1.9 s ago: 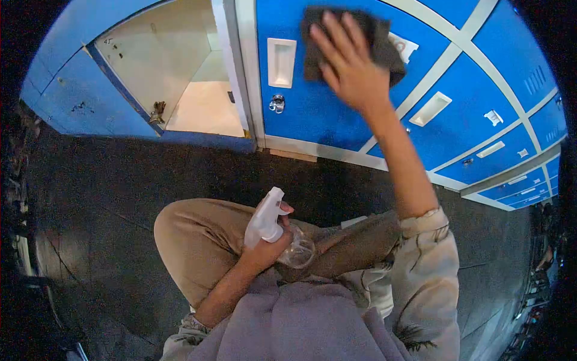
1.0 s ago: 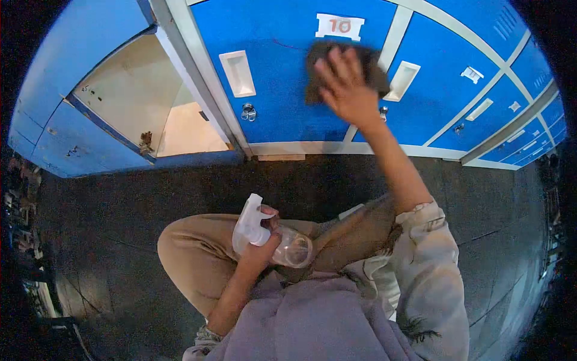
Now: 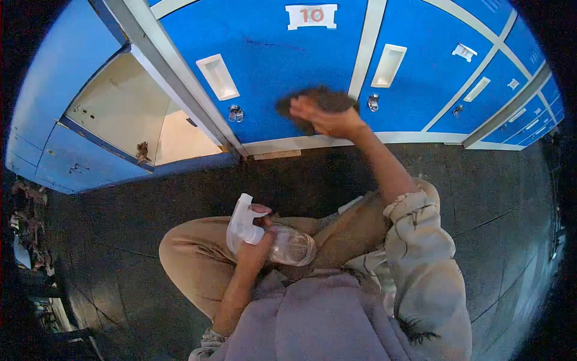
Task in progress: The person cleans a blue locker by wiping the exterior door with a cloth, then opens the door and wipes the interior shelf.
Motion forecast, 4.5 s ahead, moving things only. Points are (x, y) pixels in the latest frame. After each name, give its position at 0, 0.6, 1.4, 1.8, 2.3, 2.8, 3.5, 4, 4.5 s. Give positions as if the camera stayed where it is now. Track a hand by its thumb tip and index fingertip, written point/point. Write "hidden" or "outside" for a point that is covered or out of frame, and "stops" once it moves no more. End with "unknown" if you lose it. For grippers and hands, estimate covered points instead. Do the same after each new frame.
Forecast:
dark brown cleaning cloth: (317, 106) (317, 81) (267, 11) (289, 132) (267, 48) (281, 96) (255, 14) (299, 136) (308, 11)
right hand: (313, 119)/(290, 111) (303, 100)/(282, 83) (243, 37)/(215, 4) (288, 140)/(268, 134) (265, 71)/(233, 51) (276, 117)/(251, 102) (231, 43)/(210, 8) (295, 144)/(274, 138) (272, 26)/outside

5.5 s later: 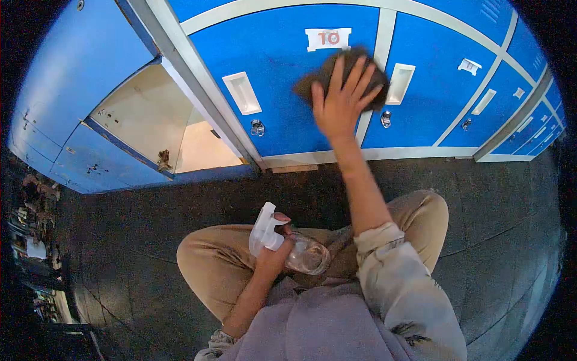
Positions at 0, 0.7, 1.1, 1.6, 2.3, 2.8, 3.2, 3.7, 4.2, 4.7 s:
dark brown cleaning cloth: (343, 81) (339, 135) (339, 126) (348, 73) (302, 77) (301, 128) (300, 132) (286, 81) (306, 147) (286, 76)
right hand: (312, 84)/(336, 59) (318, 142)/(328, 124) (314, 132)/(328, 112) (317, 86)/(324, 60) (273, 95)/(264, 67) (291, 143)/(272, 131) (289, 148)/(272, 132) (265, 103)/(251, 79) (304, 159)/(283, 148) (263, 95)/(250, 73)

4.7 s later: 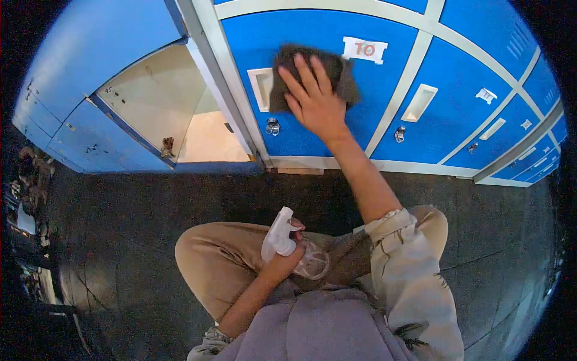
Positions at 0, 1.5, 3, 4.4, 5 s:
dark brown cleaning cloth: (314, 79) (319, 150) (342, 49) (358, 115) (349, 77)
right hand: (287, 95)/(278, 70) (302, 162)/(297, 146) (307, 65)/(308, 34) (336, 122)/(345, 102) (318, 91)/(325, 60)

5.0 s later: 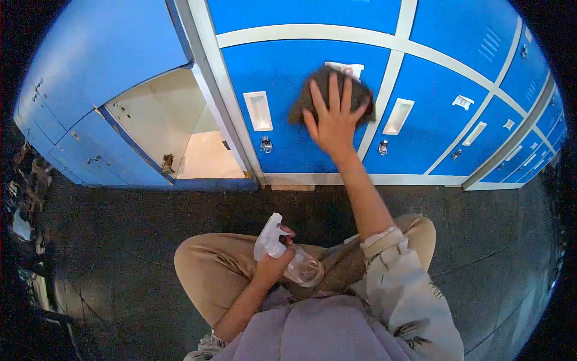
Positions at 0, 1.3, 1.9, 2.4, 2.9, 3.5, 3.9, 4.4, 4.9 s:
dark brown cleaning cloth: (332, 97) (261, 164) (304, 208) (350, 256) (331, 247) (402, 259) (398, 261) (405, 269) (447, 274)
clear spray bottle with white trigger head: (287, 257) (285, 262) (271, 265) (276, 267) (284, 263) (318, 272) (322, 292) (276, 316) (274, 252)
blue locker door numbered 10: (307, 108) (312, 106) (330, 137) (377, 159) (375, 161) (382, 153) (372, 147) (383, 159) (406, 152)
left hand: (292, 246)/(288, 230) (297, 256)/(288, 235) (282, 262)/(274, 243) (285, 263)/(279, 242) (296, 263)/(296, 241) (327, 267)/(322, 246) (331, 284)/(325, 267) (289, 312)/(281, 291) (287, 247)/(279, 221)
right hand: (305, 111)/(311, 83) (257, 140)/(259, 122) (290, 202)/(291, 192) (341, 246)/(353, 221) (314, 234)/(329, 211) (379, 244)/(388, 233) (376, 242)/(383, 229) (379, 245)/(405, 236) (463, 230)/(465, 228)

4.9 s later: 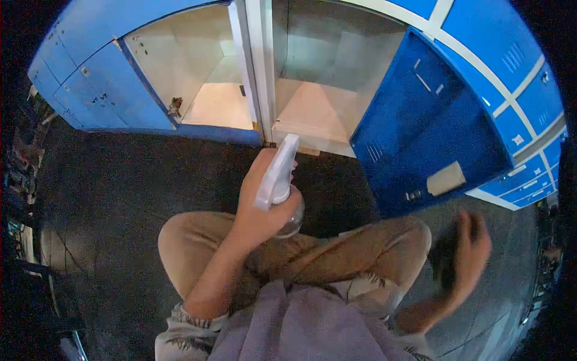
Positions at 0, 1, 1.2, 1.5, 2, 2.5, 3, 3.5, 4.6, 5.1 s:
dark brown cleaning cloth: (445, 257) (357, 193) (358, 181) (330, 102) (316, 88) (313, 83) (295, 97) (312, 73) (336, 78) (336, 106)
clear spray bottle with white trigger head: (281, 194) (287, 176) (288, 177) (290, 178) (297, 177) (298, 185) (299, 186) (299, 193) (299, 186) (299, 180)
left hand: (296, 191)/(292, 162) (294, 177)/(290, 162) (292, 175)/(287, 155) (295, 175)/(289, 158) (304, 174)/(294, 163) (303, 179)/(293, 174) (307, 184)/(295, 172) (305, 190)/(295, 179) (306, 187)/(297, 168) (306, 182)/(297, 164)
right hand: (467, 214)/(467, 215) (371, 191)/(360, 186) (373, 173)/(362, 165) (319, 99)/(327, 91) (302, 88)/(311, 81) (300, 88)/(304, 82) (280, 100)/(282, 89) (297, 74)/(303, 63) (318, 77)/(329, 69) (322, 103)/(334, 94)

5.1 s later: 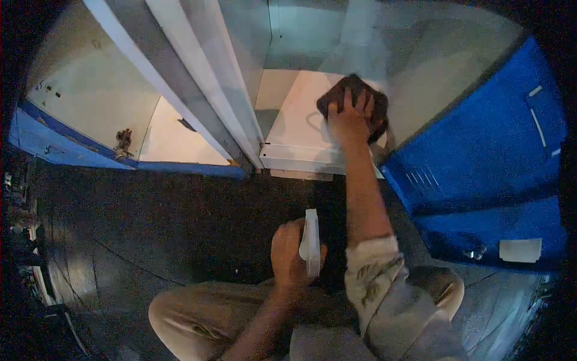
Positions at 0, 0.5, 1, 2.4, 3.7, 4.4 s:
dark brown cleaning cloth: (353, 106) (354, 90) (354, 63) (338, 62) (299, 55) (359, 87)
clear spray bottle with white trigger head: (310, 246) (309, 252) (311, 253) (314, 254) (314, 256) (328, 248)
right hand: (332, 103)/(350, 86) (333, 85)/(353, 73) (336, 58)/(346, 50) (314, 61)/(327, 46) (278, 59)/(285, 41) (341, 87)/(355, 71)

